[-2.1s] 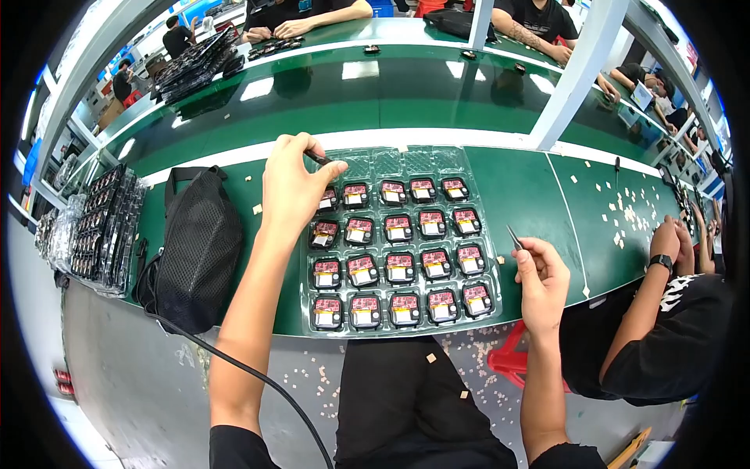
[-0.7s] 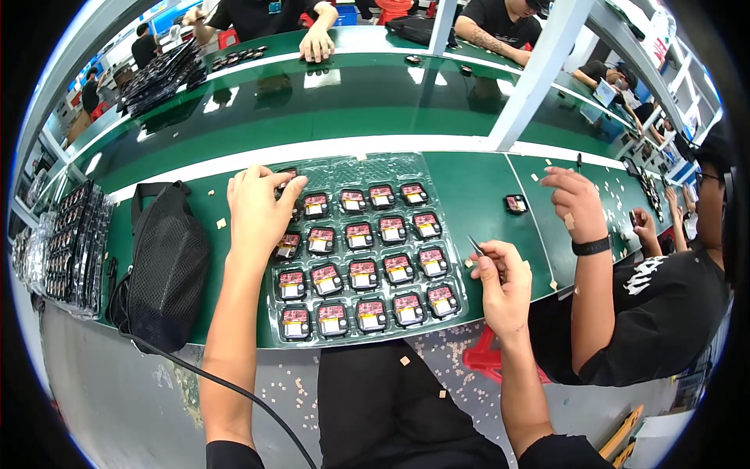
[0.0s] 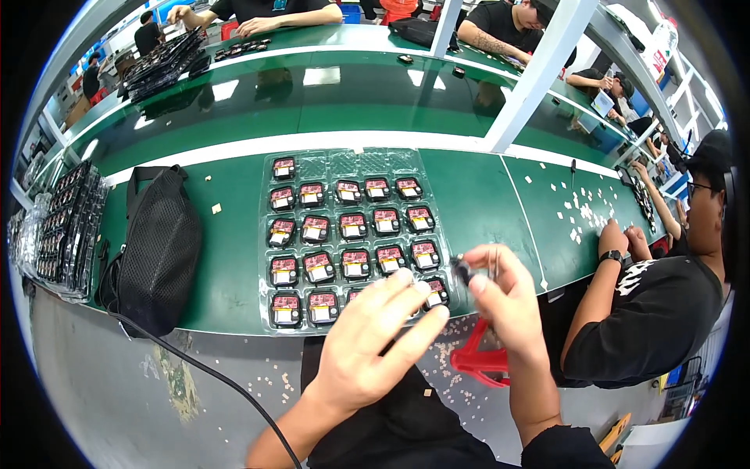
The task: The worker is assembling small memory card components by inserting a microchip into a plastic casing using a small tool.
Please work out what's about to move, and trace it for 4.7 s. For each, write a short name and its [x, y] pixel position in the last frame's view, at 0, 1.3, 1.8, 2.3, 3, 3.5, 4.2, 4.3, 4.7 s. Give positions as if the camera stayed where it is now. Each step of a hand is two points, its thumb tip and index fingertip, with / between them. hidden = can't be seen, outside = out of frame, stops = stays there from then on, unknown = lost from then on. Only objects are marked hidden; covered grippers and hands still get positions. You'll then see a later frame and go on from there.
metal tweezers: hidden [404, 337] [405, 337] [399, 335] [484, 243] [481, 248] [471, 236] [472, 240] [473, 242]
black casing with red circuit board: [463, 272] [376, 349] [376, 348] [378, 344] [322, 160] stops
left hand: [425, 328]/[436, 310] [392, 383]/[373, 319] [387, 378]/[375, 317] [395, 371]/[375, 314] [329, 173]/[313, 154] [331, 175]/[314, 165] [279, 136]/[279, 134] stops
right hand: [468, 280]/[467, 254] [418, 342]/[416, 329] [415, 341]/[416, 329] [416, 341]/[415, 329] [486, 253]/[485, 247] [482, 256]/[482, 250] [478, 243]/[478, 240] stops

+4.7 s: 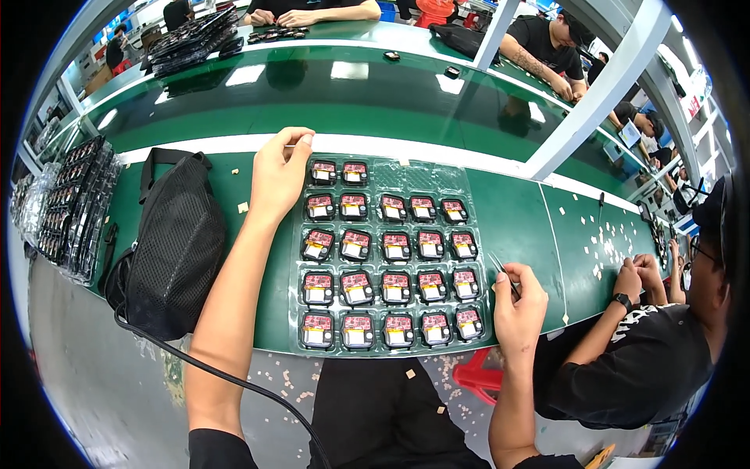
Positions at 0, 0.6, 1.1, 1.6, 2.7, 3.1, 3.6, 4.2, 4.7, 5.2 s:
metal tweezers: [502, 271] [506, 276] [505, 276] [505, 276] [503, 276] [502, 278] [501, 277] [502, 274] [498, 276] [542, 256]
left hand: [308, 138]/[311, 136] [322, 163]/[325, 149] [324, 165]/[327, 152] [322, 165]/[326, 154] [321, 165]/[326, 159] [320, 165]/[325, 159] [321, 166]/[325, 160] [320, 164]/[323, 158] [304, 148]/[306, 142] [384, 268]/[388, 245]
right hand: [504, 276]/[506, 270] [503, 278]/[507, 270] [503, 278]/[506, 270] [502, 278]/[506, 270] [501, 281]/[505, 271] [501, 280]/[505, 272] [500, 281]/[504, 273] [501, 280]/[504, 272] [505, 285]/[508, 277] [532, 260]/[548, 255]

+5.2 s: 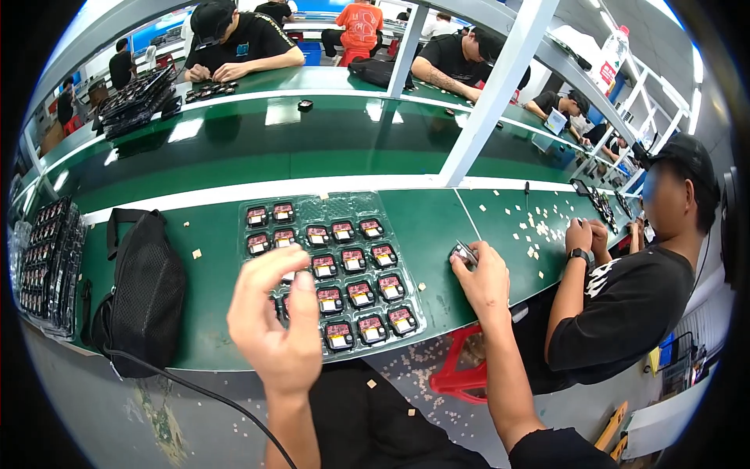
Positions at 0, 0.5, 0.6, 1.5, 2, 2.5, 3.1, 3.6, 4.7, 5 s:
metal tweezers: [468, 251] [459, 254] [458, 276] [411, 332] [402, 332] stops
black casing with red circuit board: [462, 254] [447, 253] [436, 272] [373, 343] [377, 345] [381, 336] [382, 335] [373, 331] [377, 336] [369, 336]
left hand: [298, 277]/[297, 258] [389, 344]/[389, 335] [398, 355]/[381, 329] [390, 367]/[372, 309] [396, 366]/[378, 311] [404, 356]/[374, 310] [406, 352]/[371, 309] [396, 348]/[366, 306] [396, 353]/[372, 312] [382, 352]/[361, 309]
right hand: [457, 257]/[474, 249] [439, 260]/[456, 247] [432, 288]/[450, 260] [404, 338]/[414, 323] [406, 336]/[415, 326] [405, 333]/[412, 327] [407, 331]/[414, 325] [405, 333]/[416, 322] stops

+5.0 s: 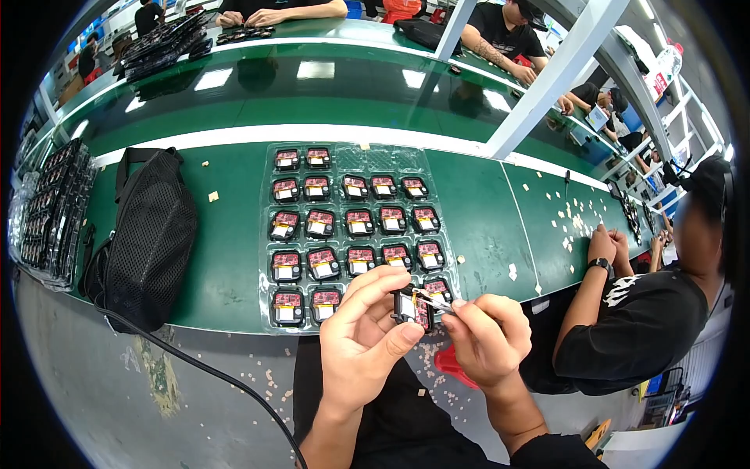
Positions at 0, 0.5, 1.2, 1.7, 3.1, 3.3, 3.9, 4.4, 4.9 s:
left hand: [423, 329]/[404, 276] [428, 335]/[411, 277] stops

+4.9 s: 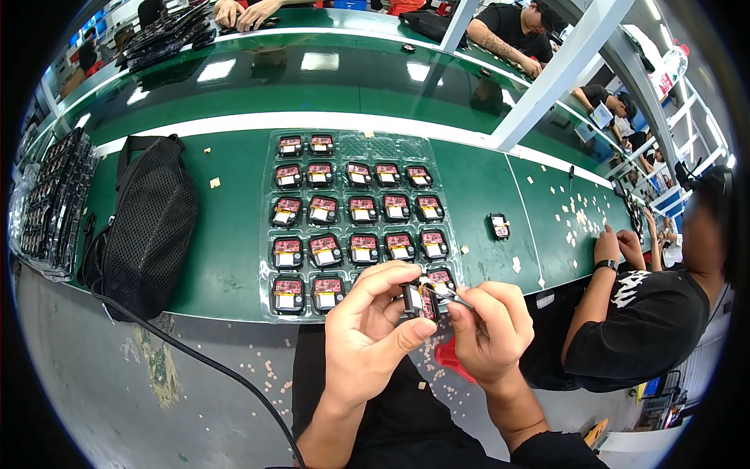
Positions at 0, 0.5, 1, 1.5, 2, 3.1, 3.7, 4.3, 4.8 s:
metal tweezers: [455, 298] [445, 294] [443, 293] [444, 295] [444, 294] [442, 296] [490, 248] [500, 236] [494, 250]
black casing with red circuit board: [420, 303] [422, 302] [423, 302] [424, 302] [423, 301] [425, 302] [416, 308] [367, 159] [360, 143]
black casing with red circuit board: [499, 226] [499, 226] [499, 226] [499, 226] [499, 226] [499, 226] [499, 226] [493, 231] [487, 236]
left hand: [436, 327]/[414, 269] [436, 326]/[417, 267] [439, 330]/[419, 267] [439, 331]/[421, 265] [437, 324]/[418, 263] [437, 327]/[414, 262] [421, 347]/[401, 276] [358, 169]/[345, 153] [363, 161]/[352, 140]
right hand: [447, 301]/[463, 290] [448, 300]/[462, 291] [451, 298]/[460, 292] [453, 298]/[461, 291] [450, 296]/[458, 291] [449, 300]/[459, 292] [492, 255]/[498, 245] [487, 240]/[502, 228] [480, 249]/[500, 225]

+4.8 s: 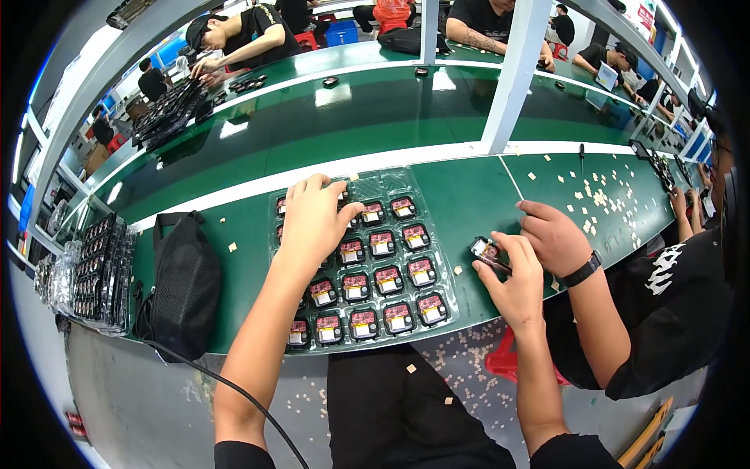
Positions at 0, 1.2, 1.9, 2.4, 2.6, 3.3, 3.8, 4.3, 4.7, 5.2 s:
metal tweezers: [495, 263] [411, 335] [416, 341] [418, 339] [418, 339] [517, 233] [512, 244] [508, 283] [465, 350] [408, 333]
black casing with red circuit board: [484, 250] [391, 348] [393, 353] [395, 352] [396, 353] [391, 310] [367, 190] stops
black casing with red circuit board: hidden [488, 229] [488, 229] [488, 229] [488, 229] [505, 223] [502, 235] [485, 257] [407, 335] [370, 344]
left hand: [352, 204]/[340, 187] [395, 377]/[387, 321] [401, 380]/[394, 326] [406, 376]/[394, 324] [408, 378]/[396, 325] [405, 339]/[384, 283] [380, 192]/[365, 181] [431, 253]/[420, 215] [425, 358]/[411, 308] [393, 365]/[379, 318]
right hand: [480, 264]/[495, 236] [423, 341]/[421, 329] [422, 346]/[427, 333] [425, 345]/[430, 332] [425, 344]/[431, 333] [504, 238]/[515, 223] [497, 246]/[510, 237] [485, 277]/[502, 261] [427, 364]/[448, 317] [424, 337]/[420, 328]

